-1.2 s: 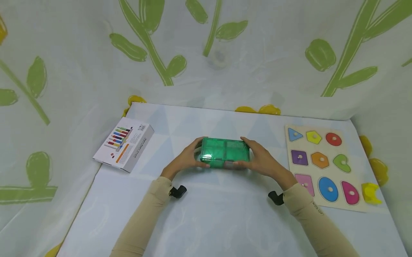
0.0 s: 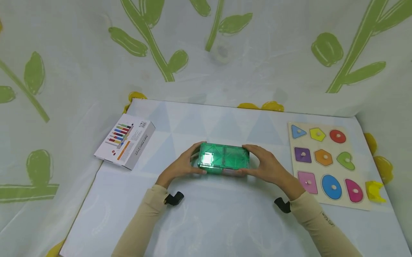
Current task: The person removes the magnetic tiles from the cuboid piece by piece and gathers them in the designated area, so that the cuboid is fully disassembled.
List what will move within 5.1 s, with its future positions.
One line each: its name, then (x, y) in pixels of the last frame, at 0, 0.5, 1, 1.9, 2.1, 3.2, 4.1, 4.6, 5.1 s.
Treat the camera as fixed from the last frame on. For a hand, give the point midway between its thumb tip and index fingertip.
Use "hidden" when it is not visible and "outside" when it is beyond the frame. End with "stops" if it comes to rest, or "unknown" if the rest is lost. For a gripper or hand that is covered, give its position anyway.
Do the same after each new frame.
green square magnetic tile: (236, 157) (236, 157) (236, 157) (236, 157) (237, 157) (236, 158) (236, 157) (238, 144) (239, 144)
right hand: (240, 159) (241, 160) (241, 160) (241, 160) (241, 161) (240, 162) (239, 161) (247, 143) (239, 147)

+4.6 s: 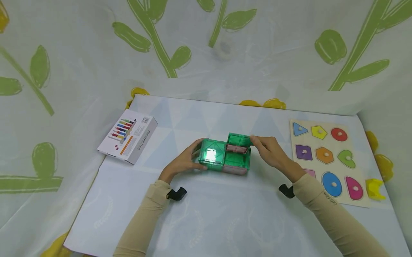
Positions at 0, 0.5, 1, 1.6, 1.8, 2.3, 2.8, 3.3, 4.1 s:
green square magnetic tile: (239, 141) (241, 140) (240, 140) (240, 140) (241, 138) (241, 138) (251, 128) (270, 126) (272, 127)
right hand: (248, 140) (241, 143) (238, 146) (237, 146) (238, 146) (238, 145) (247, 136) (273, 129) (278, 131)

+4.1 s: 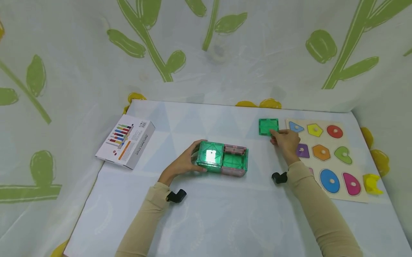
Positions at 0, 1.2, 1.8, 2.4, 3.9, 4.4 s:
green square magnetic tile: (247, 161) (246, 161) (245, 160) (245, 158) (250, 163) (254, 167)
right hand: (274, 130) (260, 134) (238, 150) (238, 151) (246, 155) (256, 161)

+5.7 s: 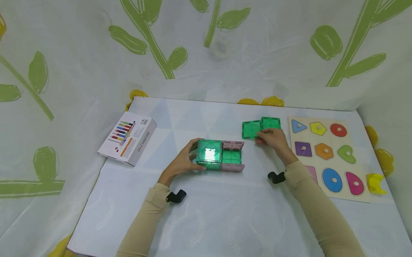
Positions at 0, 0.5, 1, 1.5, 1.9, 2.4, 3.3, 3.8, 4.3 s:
magnetic tile cuboid: (219, 156) (219, 156) (219, 156) (219, 156) (219, 155) (218, 156) (216, 158) (212, 163) (212, 165)
pink square magnetic tile: (233, 146) (233, 145) (233, 145) (233, 145) (233, 145) (233, 145) (231, 148) (229, 155) (227, 155)
pink square magnetic tile: (232, 168) (232, 168) (233, 168) (233, 168) (232, 168) (233, 168) (230, 171) (226, 179) (225, 181)
right hand: (259, 133) (257, 128) (256, 128) (256, 129) (256, 129) (252, 128) (223, 146) (220, 156) (220, 158)

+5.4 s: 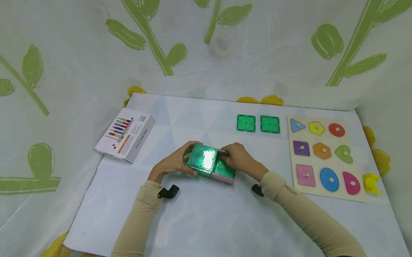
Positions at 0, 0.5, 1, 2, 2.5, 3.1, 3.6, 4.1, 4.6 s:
pink square magnetic tile: (225, 153) (226, 152) (230, 148) (231, 134) (227, 124) (224, 121) stops
right hand: (219, 156) (219, 155) (223, 150) (233, 131) (232, 121) (231, 118) (230, 117) (229, 132) (221, 173)

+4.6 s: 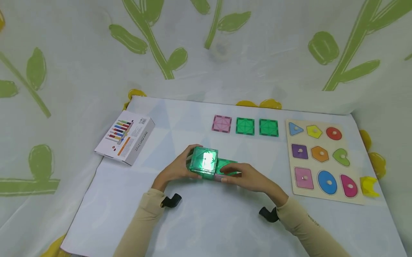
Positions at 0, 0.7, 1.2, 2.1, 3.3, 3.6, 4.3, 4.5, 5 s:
pink square magnetic tile: (225, 178) (225, 177) (225, 177) (227, 178) (267, 157) (267, 151) (269, 149) stops
right hand: (220, 175) (218, 181) (218, 181) (220, 184) (265, 152) (266, 145) (269, 143) stops

